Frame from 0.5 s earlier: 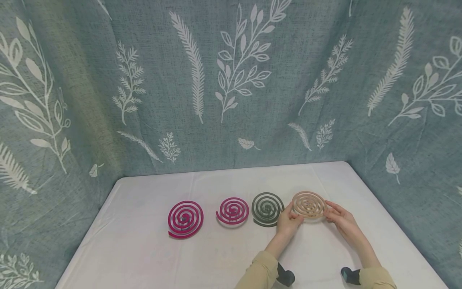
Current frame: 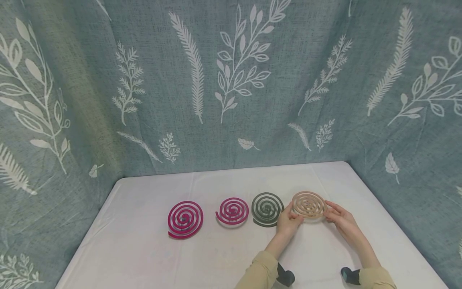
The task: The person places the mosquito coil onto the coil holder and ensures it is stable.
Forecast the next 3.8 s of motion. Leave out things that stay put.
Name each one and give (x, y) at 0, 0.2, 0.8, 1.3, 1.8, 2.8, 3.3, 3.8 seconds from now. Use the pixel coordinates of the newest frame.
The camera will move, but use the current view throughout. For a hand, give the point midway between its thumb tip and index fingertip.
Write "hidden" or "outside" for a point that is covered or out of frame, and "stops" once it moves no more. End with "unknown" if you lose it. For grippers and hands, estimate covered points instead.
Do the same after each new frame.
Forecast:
left hand: (286, 207) (286, 207) (286, 207) (286, 207) (286, 208) (287, 227) (256, 254) unknown

